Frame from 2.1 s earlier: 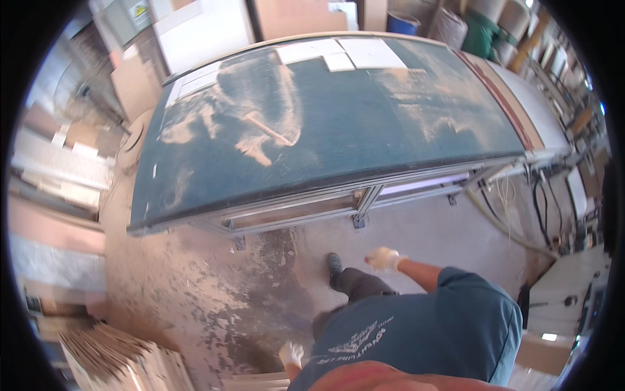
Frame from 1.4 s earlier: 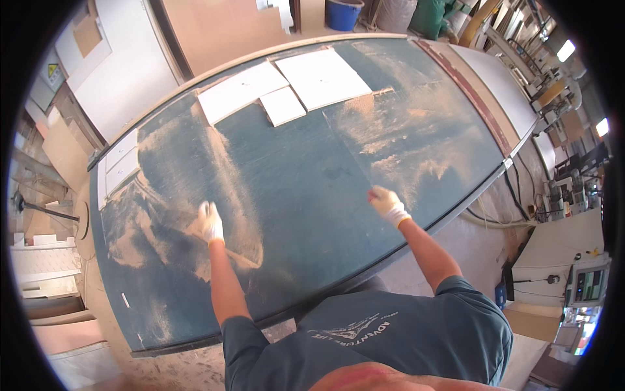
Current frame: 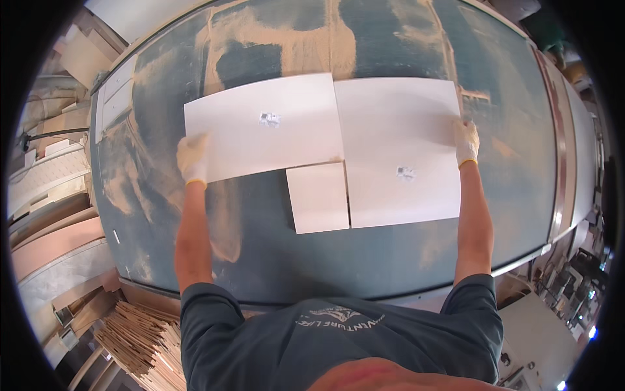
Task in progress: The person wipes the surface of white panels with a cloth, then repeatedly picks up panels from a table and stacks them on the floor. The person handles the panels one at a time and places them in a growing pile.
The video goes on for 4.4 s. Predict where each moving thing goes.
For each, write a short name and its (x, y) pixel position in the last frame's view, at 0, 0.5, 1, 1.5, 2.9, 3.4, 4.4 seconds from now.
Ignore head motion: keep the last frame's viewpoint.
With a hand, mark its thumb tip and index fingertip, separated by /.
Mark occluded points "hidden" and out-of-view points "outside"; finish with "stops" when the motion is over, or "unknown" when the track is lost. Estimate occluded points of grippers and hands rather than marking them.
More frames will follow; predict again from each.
rectangular white panel with label: (266, 125) (241, 199) outside outside outside outside (249, 387)
large square white panel with label: (400, 152) (417, 252) (383, 359) outside outside outside outside
left hand: (210, 128)/(193, 133) (192, 197)/(204, 187) outside outside outside outside outside
right hand: (454, 115)/(462, 116) (477, 230)/(473, 220) (434, 390)/(442, 365) outside outside outside (253, 390)/(247, 388)

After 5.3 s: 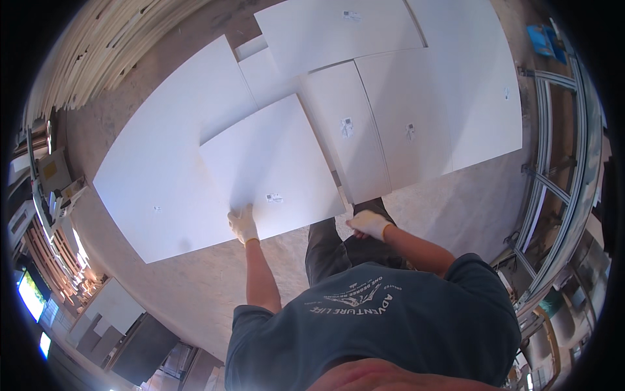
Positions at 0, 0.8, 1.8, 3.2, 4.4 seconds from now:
large square white panel with label: (271, 168) (277, 162) (281, 142) stops
small square white offcut: hidden hidden hidden (593, 199) (592, 152)
left hand: (247, 202)/(231, 206) (249, 181)/(231, 181) (254, 231)/(252, 235) (546, 138)/(542, 135) (587, 118)/(583, 114)
right hand: (347, 224)/(351, 226) (334, 193)/(332, 192) (355, 211)/(354, 211) (514, 227)/(509, 230) (582, 150)/(582, 155)

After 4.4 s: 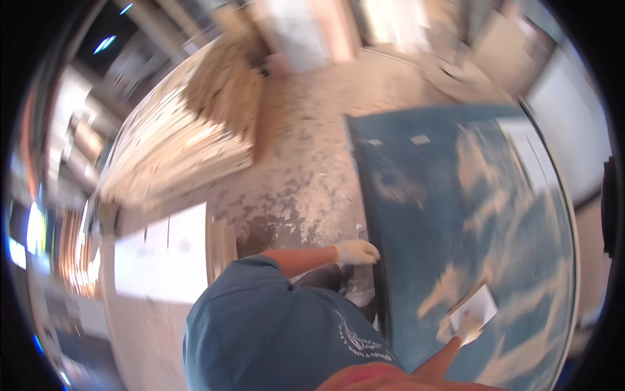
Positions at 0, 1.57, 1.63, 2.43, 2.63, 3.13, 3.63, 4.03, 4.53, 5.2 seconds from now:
small square white offcut: (474, 309) (359, 66) (356, 64) (189, 60) (180, 67) (178, 71) (183, 71) stops
long dusty brown board: hidden hidden hidden hidden hidden (433, 127) (433, 127) (433, 127) (442, 120) (409, 138)
left hand: (374, 261)/(377, 257) (356, 74)/(357, 77) (340, 71)/(340, 74) (256, 146)/(256, 148) (295, 127)/(296, 129) (305, 86)/(308, 87) (312, 91)/(318, 92) (349, 76)/(353, 77) (362, 73)/(363, 75) (422, 93)/(421, 90)
right hand: (469, 310)/(479, 318) (372, 70)/(374, 74) (363, 65)/(368, 68) (189, 66)/(190, 68) (186, 81)/(181, 81) (180, 88)/(178, 92) (170, 96)/(165, 100) (271, 78)/(273, 83) (368, 94)/(368, 99) (381, 91)/(377, 97)

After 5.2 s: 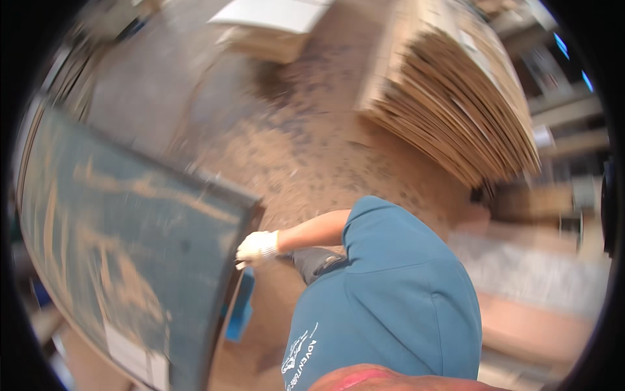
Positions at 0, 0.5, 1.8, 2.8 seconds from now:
long dusty brown board: (237, 274) (344, 62) hidden hidden
narrow white offcut strip: (159, 370) (159, 370) (192, 389) (425, 199)
left hand: (262, 330)/(265, 332) (237, 313)/(238, 311) (202, 371)/(202, 356) (416, 209)/(413, 214)
right hand: (245, 267)/(250, 259) (378, 82)/(383, 63) (208, 372)/(208, 369) (412, 220)/(416, 204)

